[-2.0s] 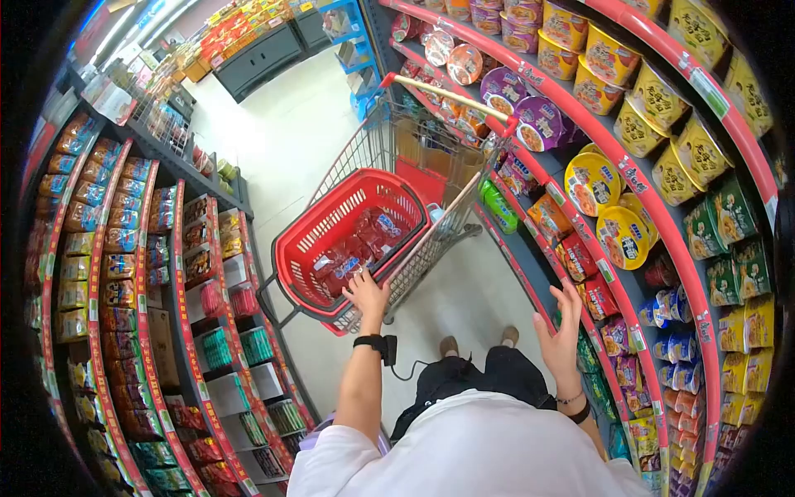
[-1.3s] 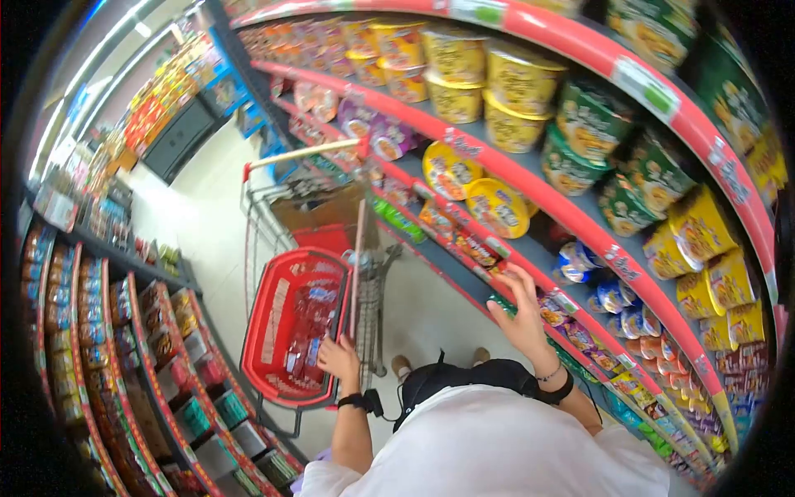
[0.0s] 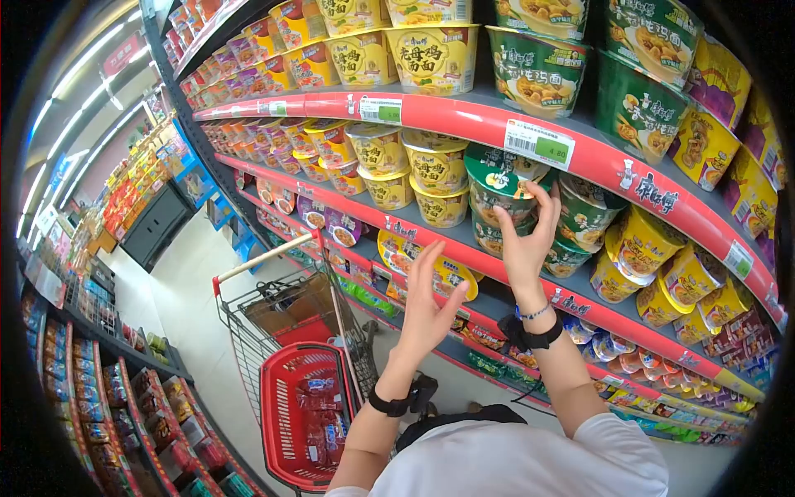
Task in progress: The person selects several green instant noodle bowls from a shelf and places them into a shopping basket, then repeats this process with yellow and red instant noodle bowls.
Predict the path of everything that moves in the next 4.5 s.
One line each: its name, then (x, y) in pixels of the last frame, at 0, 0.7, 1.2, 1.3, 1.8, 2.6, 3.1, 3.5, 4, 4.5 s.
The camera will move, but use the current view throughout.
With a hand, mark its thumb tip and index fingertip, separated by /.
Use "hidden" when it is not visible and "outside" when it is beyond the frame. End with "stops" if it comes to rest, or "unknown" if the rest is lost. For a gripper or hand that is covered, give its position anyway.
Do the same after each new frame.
green instant noodle bowl: (503, 183) (431, 282) (321, 374) (308, 391) (318, 379) stops
green instant noodle bowl: (494, 231) (494, 231) (494, 231) (494, 231) (494, 231) (501, 214) (469, 243) (385, 291) (304, 372) (309, 365)
left hand: (464, 285)/(442, 243) (406, 290)/(373, 265) (312, 385)/(285, 390) (295, 398)/(283, 409) (298, 389)/(312, 394) (426, 306)/(430, 297) (425, 291)/(407, 265) (363, 324)/(344, 307) (333, 389)/(285, 383) (330, 371)/(289, 372)
right hand: (499, 209)/(528, 185) (474, 275)/(475, 243) (333, 365)/(324, 347) (323, 383)/(317, 368) (324, 385)/(320, 371) (494, 237)/(509, 219) (493, 276)/(513, 259) (415, 283)/(415, 271) (321, 376)/(315, 363) (339, 359)/(329, 344)

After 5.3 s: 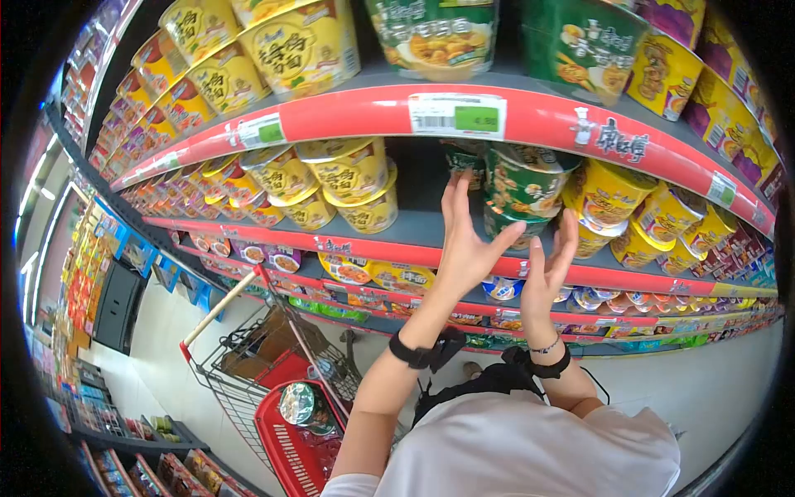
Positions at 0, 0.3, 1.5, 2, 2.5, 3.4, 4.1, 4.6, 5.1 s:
green instant noodle bowl: (527, 181) (515, 177) (300, 360) (288, 453) (308, 449) (340, 465) stops
green instant noodle bowl: (512, 227) (512, 227) (512, 227) (512, 227) (512, 227) (494, 205) (364, 298) (284, 434) (319, 443)
left hand: (514, 228)/(463, 171) (538, 207)/(479, 148) (338, 382)/(289, 358) (301, 464)/(291, 464) (320, 448)/(312, 453) (458, 295)/(444, 269) (346, 356)/(309, 320) (274, 462)/(266, 451) (306, 457)/(305, 455)
right hand: (535, 240)/(566, 212) (537, 240)/(556, 210) (352, 324)/(332, 318) (305, 437)/(295, 427) (315, 425)/(313, 420) (504, 226)/(523, 199) (400, 269)/(381, 279) (290, 413)/(283, 405) (337, 433)/(319, 426)

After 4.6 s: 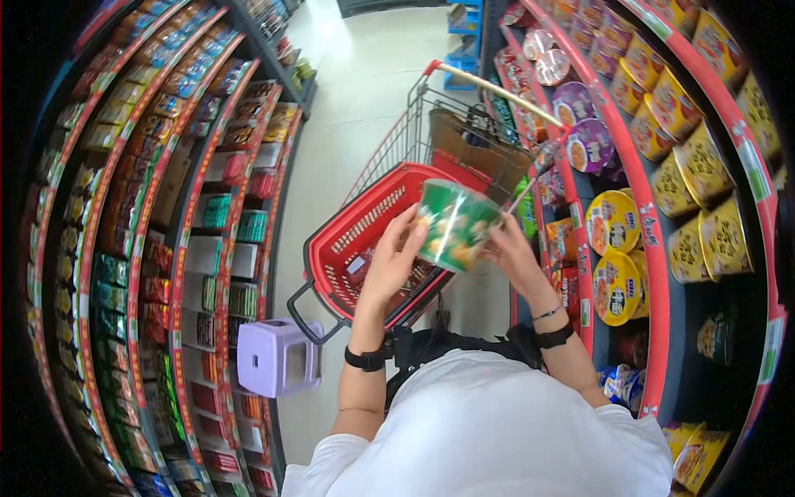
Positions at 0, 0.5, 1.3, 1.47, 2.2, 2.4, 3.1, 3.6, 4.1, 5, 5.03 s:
green instant noodle bowl: (456, 226) (419, 250) stops
green instant noodle bowl: (717, 337) (717, 337) (715, 337) (712, 336) (650, 320) (629, 297) (600, 277) (586, 272) (561, 251) (404, 194) (407, 194)
left hand: (422, 228)/(421, 209) (398, 240)/(393, 235) (611, 357)/(627, 338) (616, 373)/(632, 355) (661, 341)/(675, 286) (641, 303)/(645, 256) (563, 236)/(583, 262) (568, 238)/(611, 271) (545, 233)/(565, 240) (415, 211)/(390, 193) (416, 211)/(392, 191)
right hand: (493, 229)/(488, 214) (443, 269)/(444, 246) (713, 344)/(729, 353) (716, 344)/(727, 352) (691, 335)/(665, 332) (675, 309)/(649, 322) (661, 282)/(675, 258) (663, 274)/(654, 249) (636, 247)/(613, 246) (424, 246)/(428, 236) (426, 250)/(430, 240)

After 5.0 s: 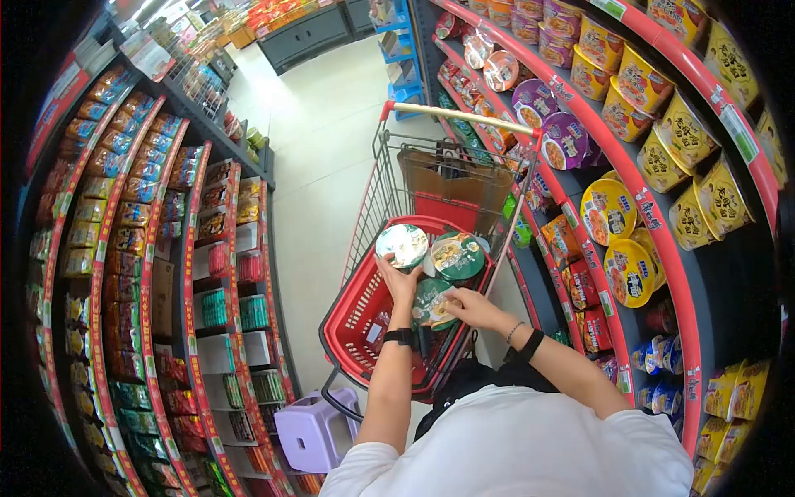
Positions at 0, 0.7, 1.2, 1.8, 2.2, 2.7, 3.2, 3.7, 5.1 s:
green instant noodle bowl: (401, 247) (421, 253) stops
yellow instant noodle bowl: (749, 394) (749, 394) (749, 394) (749, 394) (749, 394) (749, 394) (751, 389) (749, 390) (694, 431)
metal shopping cart with red basket: (429, 246) (429, 246) (429, 246) (440, 252) (447, 273) (474, 282) (457, 295) stops
left hand: (418, 267)/(389, 253) (436, 273)/(428, 256) (435, 320)/(424, 313) (451, 370)/(420, 361) (481, 382)/(460, 381) (524, 395)/(499, 387) unknown
right hand: (444, 306)/(444, 294) (457, 329)/(457, 321) (563, 320)/(562, 313) (630, 406)/(628, 396) (661, 414)/(658, 406) (711, 427)/(716, 420) unknown

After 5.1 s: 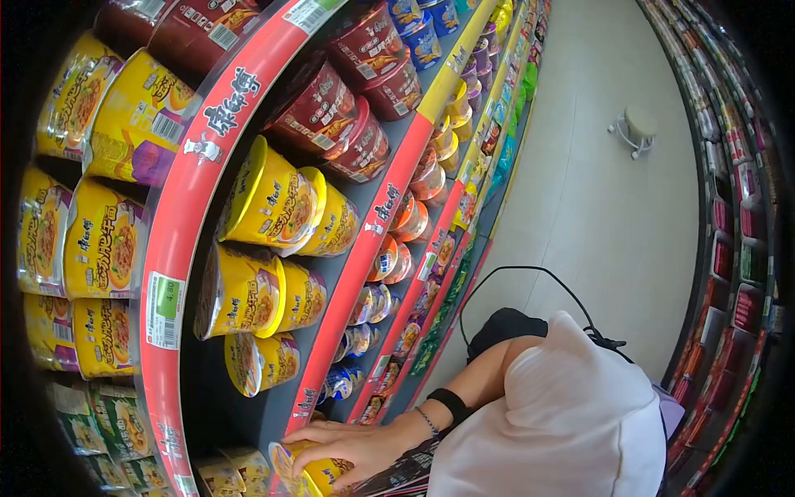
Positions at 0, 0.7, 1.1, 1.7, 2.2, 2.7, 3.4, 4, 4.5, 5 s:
yellow instant noodle bowl: (313, 470) (321, 479) (328, 473) (350, 488) (368, 493) outside outside stops
left hand: (330, 478)/(283, 471) outside/(297, 492) outside outside outside outside outside (569, 435)/(551, 408) (571, 420)/(554, 406) outside
right hand: (342, 486)/(300, 468) outside/(304, 475) outside/(310, 479) (349, 494)/(302, 474) (347, 492)/(325, 488) outside (446, 485)/(435, 494) (439, 479)/(436, 485) (441, 479)/(436, 484) (433, 484)/(422, 490)

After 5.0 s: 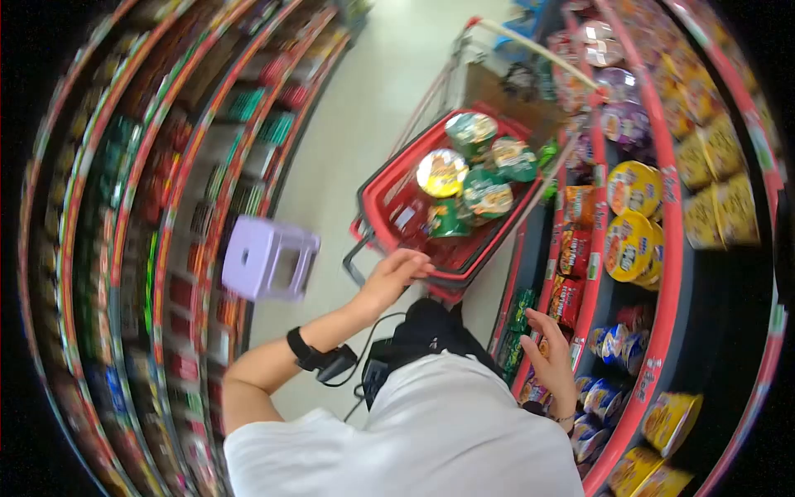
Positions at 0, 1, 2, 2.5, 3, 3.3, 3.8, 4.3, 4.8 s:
yellow instant noodle bowl: (670, 422) (684, 419) (438, 178) (446, 157) stops
yellow instant noodle bowl: (665, 485) (665, 485) (665, 485) (665, 485) (665, 485) (654, 495) (679, 397) (507, 232) (408, 208)
left hand: (417, 258)/(426, 263) (698, 401)/(703, 388) (432, 203)/(421, 179) (479, 220)/(469, 190) (632, 426)/(651, 416) (678, 476)/(689, 457) (700, 368)/(709, 336) (492, 251)/(477, 207) (444, 222)/(436, 203)
right hand: (523, 339)/(532, 312) (635, 454)/(645, 462) (463, 238)/(469, 217) (501, 272)/(502, 261) (630, 476)/(634, 485) outside (665, 456)/(681, 437) (524, 271)/(543, 249) (464, 292)/(472, 264)

